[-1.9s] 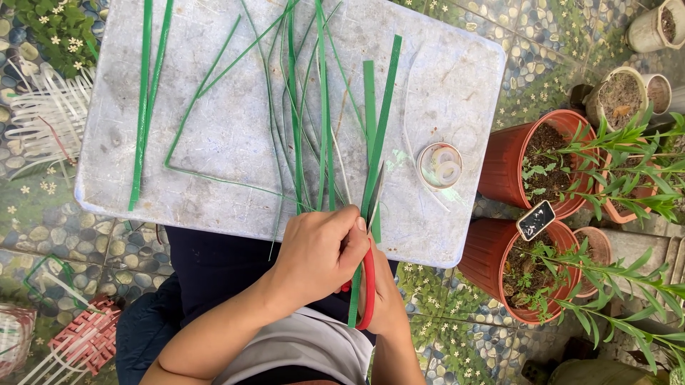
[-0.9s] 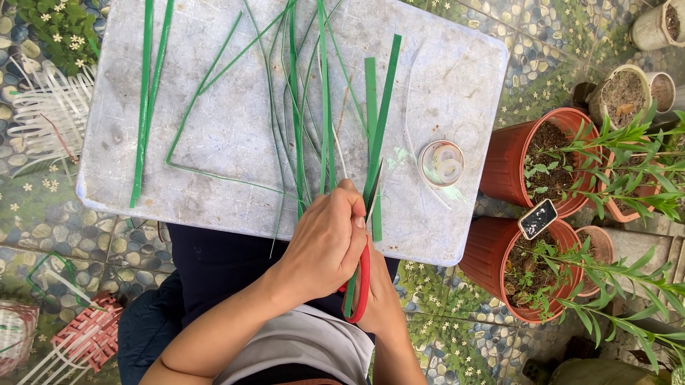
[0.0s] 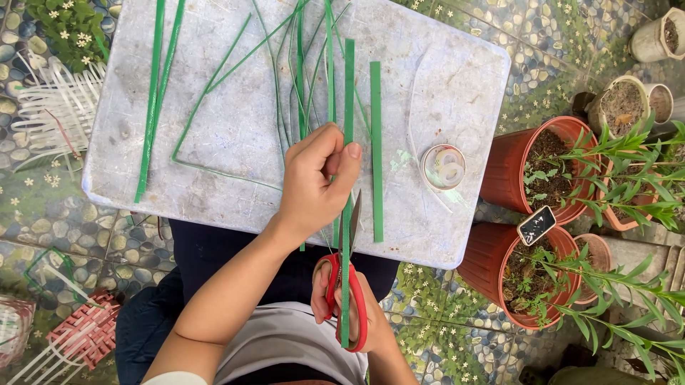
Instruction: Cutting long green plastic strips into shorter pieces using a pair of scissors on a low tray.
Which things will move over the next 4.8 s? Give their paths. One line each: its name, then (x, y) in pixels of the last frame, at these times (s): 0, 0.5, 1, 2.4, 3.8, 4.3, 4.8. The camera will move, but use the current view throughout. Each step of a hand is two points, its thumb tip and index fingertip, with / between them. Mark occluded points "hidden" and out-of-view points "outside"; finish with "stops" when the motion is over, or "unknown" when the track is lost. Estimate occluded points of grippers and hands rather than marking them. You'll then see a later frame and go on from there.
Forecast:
red-handled scissors: (347, 263) (340, 264) (338, 262) (351, 259) (354, 251) stops
narrow green plastic strip: (347, 195) (342, 198) (342, 202) (354, 212) (357, 217) (356, 222) (355, 224)
left hand: (355, 145)/(328, 174) (349, 144)/(324, 173) (347, 140)/(327, 172) (357, 156)/(340, 180) (362, 162)/(347, 185) (357, 178)/(346, 198) (356, 180)/(344, 199)
right hand: (337, 287)/(325, 298) (327, 286)/(317, 298) (324, 284)/(310, 300) (340, 272)/(324, 289) (341, 267)/(329, 282) (341, 262)/(332, 275) (340, 261)/(327, 278)

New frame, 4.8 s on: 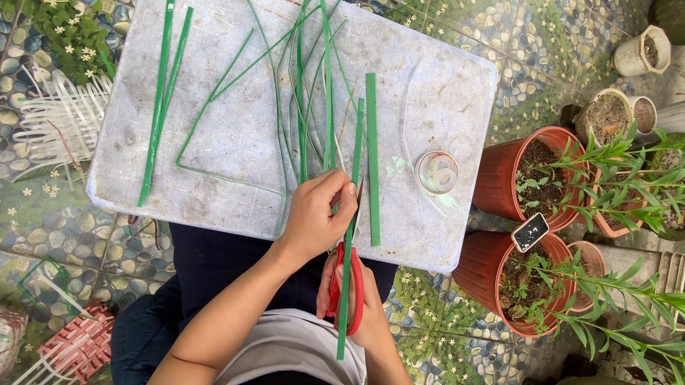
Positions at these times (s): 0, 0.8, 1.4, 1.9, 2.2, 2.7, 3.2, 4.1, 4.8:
red-handled scissors: (349, 250) (419, 251) (418, 210) (447, 173) (410, 164) (403, 128) stops
narrow green plastic strip: (350, 228) (394, 242) (380, 219) (293, 143) (255, 158) (251, 157) (228, 164) (335, 158) (278, 115)
left hand: (350, 186)/(340, 204) (399, 199)/(384, 214) (383, 188)/(368, 211) (286, 144)/(296, 162) (239, 134)/(245, 146) (242, 145)/(245, 148) (220, 158)/(226, 158) (330, 155)/(331, 150) (264, 106)/(261, 98)
right hand: (336, 263)/(323, 281) (381, 259)/(358, 282) (391, 234)/(381, 245) (433, 200)/(418, 201) (403, 200)/(414, 197) (379, 149)/(381, 140) (369, 143)/(370, 137) (371, 177)/(386, 165) (371, 176)/(384, 167)

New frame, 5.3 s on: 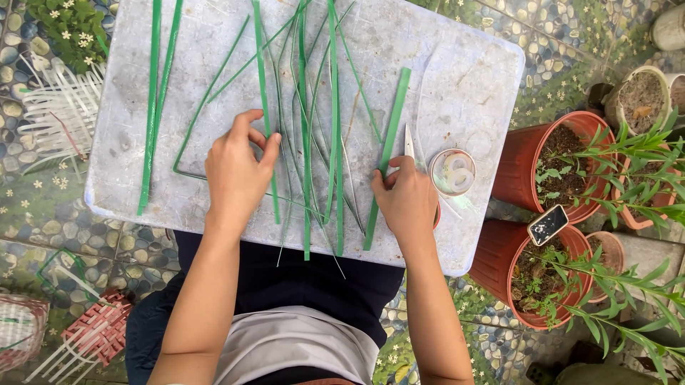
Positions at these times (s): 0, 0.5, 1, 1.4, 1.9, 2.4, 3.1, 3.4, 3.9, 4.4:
red-handled scissors: (410, 153) (410, 153) (410, 153) (427, 186) (464, 220) (412, 250) (396, 249) (394, 251) (385, 258) (376, 266)
narrow green plastic strip: (267, 113) (231, 101) stops
wide green plastic strip: (386, 159) (412, 155) (385, 126) (374, 119) (366, 97) (392, 97) (397, 109) stops
left hand: (276, 139)/(260, 117) (245, 130)/(265, 125) (364, 198)/(361, 194) (351, 178)/(363, 169) (362, 154)/(368, 148) (383, 143)/(378, 146) (385, 152)/(381, 153) (387, 155)/(382, 155) (386, 155)/(382, 157) (381, 157)/(380, 154)
right hand: (378, 175)/(391, 167) (407, 184)/(405, 178) (402, 190)/(406, 187) (405, 215)/(427, 201) (410, 250)/(417, 230) (384, 313)/(370, 273) (375, 305)/(368, 273) (368, 276)/(367, 276) (363, 273)/(355, 274) (357, 274)/(355, 281)

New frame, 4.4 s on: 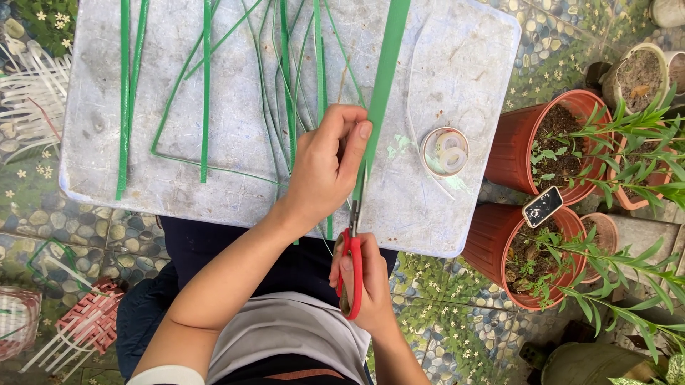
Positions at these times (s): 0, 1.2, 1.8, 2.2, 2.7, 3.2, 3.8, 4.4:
red-handled scissors: (352, 235) (353, 246) (359, 240) (360, 238) (364, 239) (356, 241) (360, 242) (376, 235)
wide green plastic strip: (385, 77) (388, 85) (391, 93) (397, 95) (396, 96) (383, 102) (394, 102) (425, 109)
left hand: (365, 128)/(365, 126) (367, 158)/(349, 177) (366, 183)/(352, 196) (368, 193)/(352, 208) (366, 196)/(348, 214) (362, 190)/(339, 216) (365, 198)/(343, 214) (374, 208)/(353, 228)
right hand: (344, 253)/(342, 261) (343, 265)/(341, 269) (349, 257)/(349, 266) (348, 254)/(347, 263) (352, 251)/(349, 266) (347, 259)/(344, 268) (361, 264)/(337, 277) (376, 255)/(360, 263)

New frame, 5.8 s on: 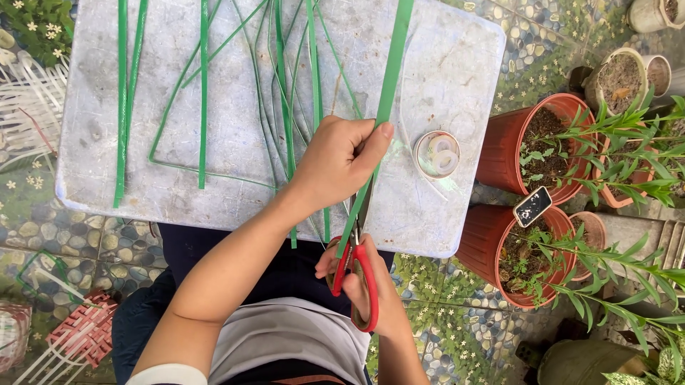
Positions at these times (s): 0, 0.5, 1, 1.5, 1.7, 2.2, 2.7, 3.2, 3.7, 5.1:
red-handled scissors: (356, 242) (356, 239) (356, 241) (351, 234) (347, 231) (339, 230) (344, 234) (349, 238) stops
wide green plastic strip: (384, 112) (375, 112) (377, 118) (370, 112) (365, 111) (349, 104) (342, 102) (346, 106) stops
left hand: (390, 128)/(355, 159) (380, 121)/(356, 157) (378, 125)/(360, 153) (373, 118)/(370, 143) (365, 117)/(370, 141) (349, 107)/(356, 141) (341, 105)/(348, 139) (349, 112)/(350, 151) (346, 117)/(347, 155) (345, 118)/(347, 155)
right hand: (350, 279)/(337, 262) (335, 267)/(350, 228) (356, 268)/(349, 237) (341, 257)/(322, 220) (335, 254)/(321, 225) (327, 255)/(333, 218) (331, 261)/(346, 241) (339, 263)/(347, 237) (339, 263)/(329, 231) (348, 268)/(345, 228)

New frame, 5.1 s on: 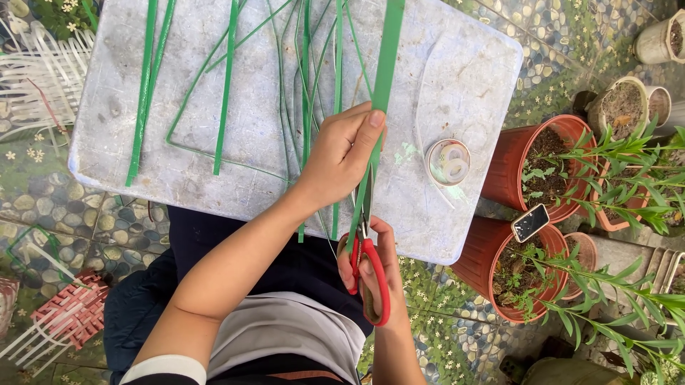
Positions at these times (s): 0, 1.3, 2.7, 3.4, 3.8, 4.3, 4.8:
red-handled scissors: (365, 235) (359, 239) (372, 236) (381, 234) (387, 231) (388, 231) (394, 232)
wide green plastic strip: (380, 107) (379, 110) (395, 122) (402, 146) (405, 161) (411, 163) (414, 172)
left hand: (378, 114)/(372, 151) (378, 115)/(359, 151) (376, 185)/(359, 200) (383, 208)/(359, 226) (386, 219)/(357, 236) (380, 220)/(365, 243) (384, 230)/(366, 248)
right hand: (363, 263)/(360, 224) (347, 257)/(347, 234) (363, 256)/(360, 231) (371, 243)/(377, 215) (381, 241)/(381, 211) (387, 241)/(383, 211) (388, 238)/(380, 209)

